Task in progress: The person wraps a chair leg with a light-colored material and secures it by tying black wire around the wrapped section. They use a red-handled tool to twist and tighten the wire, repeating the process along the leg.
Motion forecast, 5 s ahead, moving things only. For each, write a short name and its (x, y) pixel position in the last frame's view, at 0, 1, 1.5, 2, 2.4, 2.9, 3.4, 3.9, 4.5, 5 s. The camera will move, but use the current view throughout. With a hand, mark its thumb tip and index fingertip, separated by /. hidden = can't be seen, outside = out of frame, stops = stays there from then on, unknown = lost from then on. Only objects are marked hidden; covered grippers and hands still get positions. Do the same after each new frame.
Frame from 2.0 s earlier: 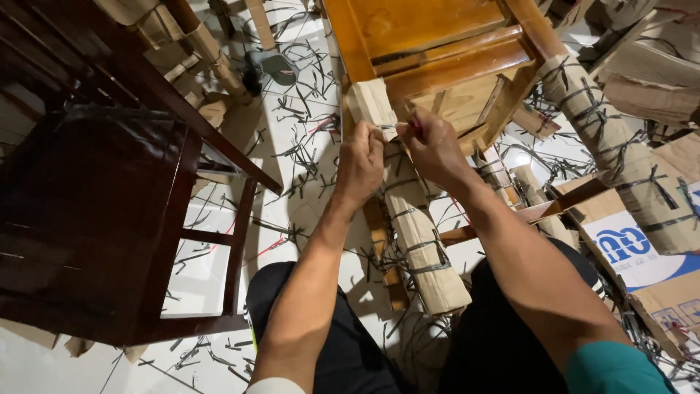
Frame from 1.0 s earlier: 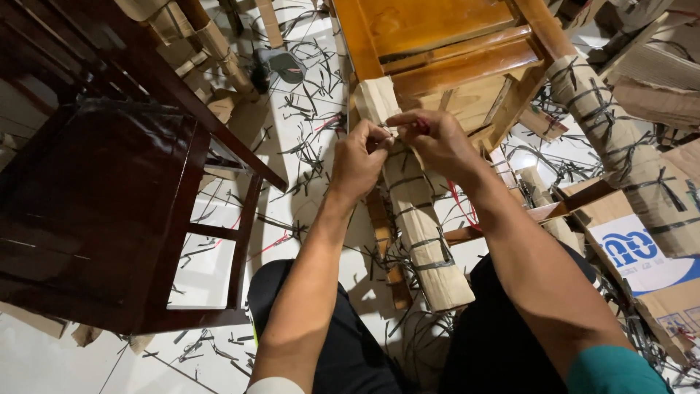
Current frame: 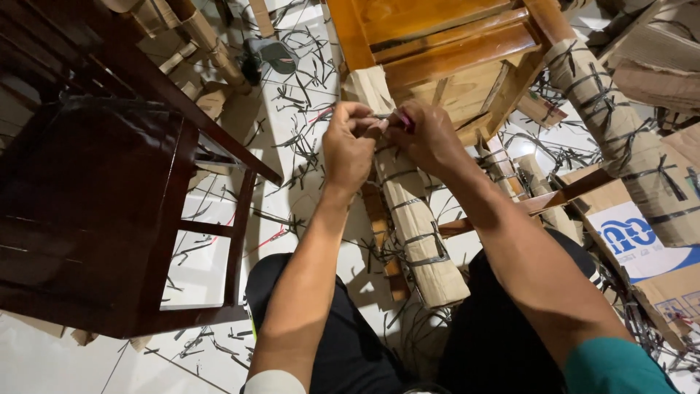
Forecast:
red-handled knife: (400, 119) (419, 121) (430, 120) (428, 128) (437, 119) (441, 117) (433, 122) (432, 121) (431, 121) (437, 120)
black tie strap: (378, 119) (405, 123) (404, 124) (408, 128) (407, 127) (406, 124) (406, 122) (405, 115) (403, 123) (405, 123)
left hand: (386, 123)/(371, 112) (394, 106)/(388, 102) (393, 102)/(385, 101) (394, 101)/(391, 106) (396, 92)/(394, 96) (405, 125)/(409, 121) (403, 124)/(396, 118) (400, 123)/(404, 122) (397, 131)/(396, 127) (398, 131)/(397, 127)
right hand: (388, 140)/(393, 133) (409, 131)/(416, 135) (408, 125)/(410, 135) (411, 133)/(410, 136) (414, 136)/(409, 129) (414, 129)/(410, 122) (415, 122)/(418, 121) (409, 122)/(416, 126) (409, 121)/(413, 118) (411, 121)/(411, 110)

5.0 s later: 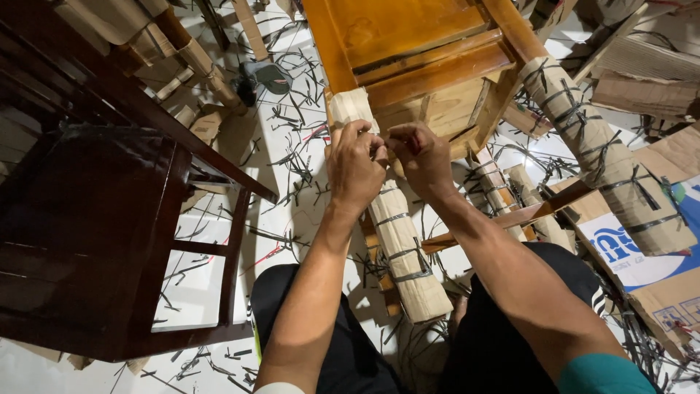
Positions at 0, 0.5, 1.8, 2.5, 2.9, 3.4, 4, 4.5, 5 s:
red-handled knife: (417, 140) (420, 137) (419, 142) (413, 146) (412, 140) (416, 138) (410, 155) (397, 150) (419, 137)
right hand: (393, 141)/(391, 132) (393, 141)/(391, 137) (394, 141)/(393, 136) (395, 140)/(407, 147) (391, 136)/(395, 141) (388, 135)/(398, 136) (388, 148)/(383, 140) (393, 149)/(391, 144) (395, 146)/(391, 138)

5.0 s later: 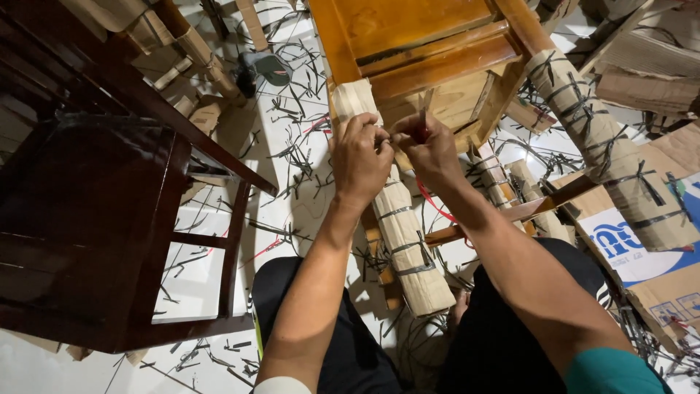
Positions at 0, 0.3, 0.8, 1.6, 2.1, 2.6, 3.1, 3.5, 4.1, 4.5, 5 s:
red-handled knife: (423, 129) (416, 137) (409, 138) (417, 140) (416, 143) (416, 142) (414, 140) (413, 137) (418, 140) (430, 150) (419, 150)
black tie strap: (390, 136) (388, 134) (388, 134) (388, 137) (390, 138) (388, 138) (386, 136) (385, 135) (366, 129) stops
left hand: (384, 146)/(385, 140) (384, 145)/(384, 141) (384, 144)/(383, 140) (383, 144)/(382, 141) (388, 145)/(384, 143) (389, 145)/(384, 146) (383, 143)/(379, 146) (381, 143)/(380, 139) (335, 135)/(326, 130) (336, 155)/(332, 149) (354, 168)/(342, 160)
right hand: (398, 137)/(394, 130) (393, 138)/(389, 128) (389, 143)/(387, 138) (394, 139)/(397, 144) (393, 136)/(397, 143) (394, 135)/(399, 142) (391, 130)/(394, 145) (395, 130)/(394, 142) (401, 130)/(396, 139) (413, 143)/(407, 142) (404, 160)/(390, 141)

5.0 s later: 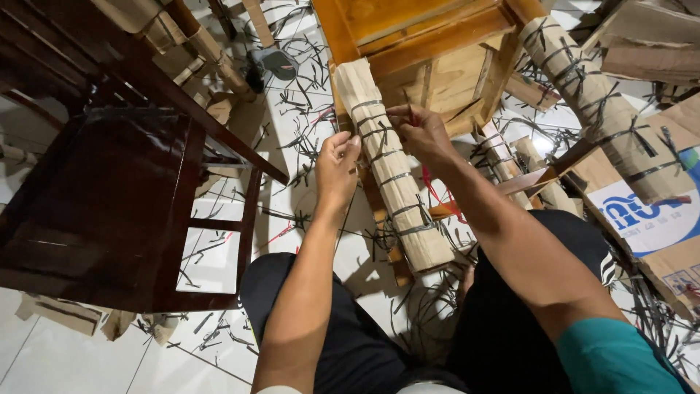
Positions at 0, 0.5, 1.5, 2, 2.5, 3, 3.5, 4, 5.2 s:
red-handled knife: (417, 120) (412, 118) (440, 151) (471, 208) (515, 260) (480, 248) (492, 231) (571, 229) (428, 122)
black tie strap: hidden hidden hidden hidden hidden (459, 271) (474, 247) (536, 257) (388, 124)
left hand: (354, 139)/(344, 135) (357, 133)/(346, 130) (376, 164)/(376, 162) (406, 196)/(373, 188) (408, 201)/(368, 187) (409, 186)/(376, 163) (410, 191)/(381, 162) (428, 179)/(428, 160) (385, 111)/(394, 123)
right hand: (403, 131)/(388, 114) (394, 119)/(387, 116) (423, 160)/(413, 161) (451, 219)/(430, 212) (496, 240)/(492, 245) (471, 251)/(469, 245) (471, 239)/(473, 239) (538, 234)/(535, 218) (409, 127)/(405, 109)

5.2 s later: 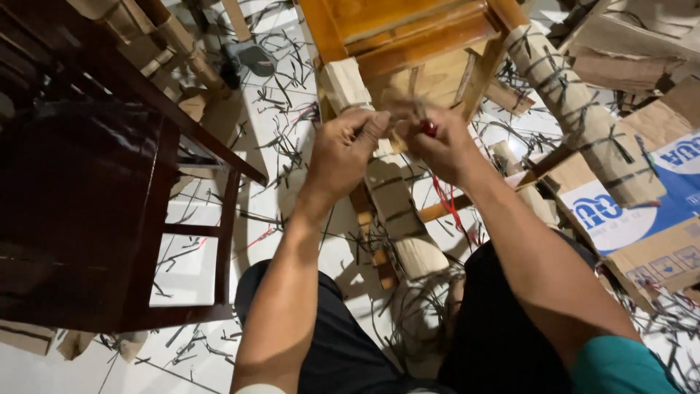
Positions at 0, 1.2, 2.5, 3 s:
red-handled knife: (428, 126) (418, 123) (417, 62) (381, 45)
black tie strap: (388, 127) (395, 137) (333, 102) (349, 75)
left hand: (387, 114)/(396, 126) (347, 143)/(356, 151) (323, 87)/(328, 89) (345, 93)/(355, 73)
right hand: (408, 130)/(404, 112) (407, 136)/(408, 142) (409, 61)/(420, 71) (367, 60)/(361, 65)

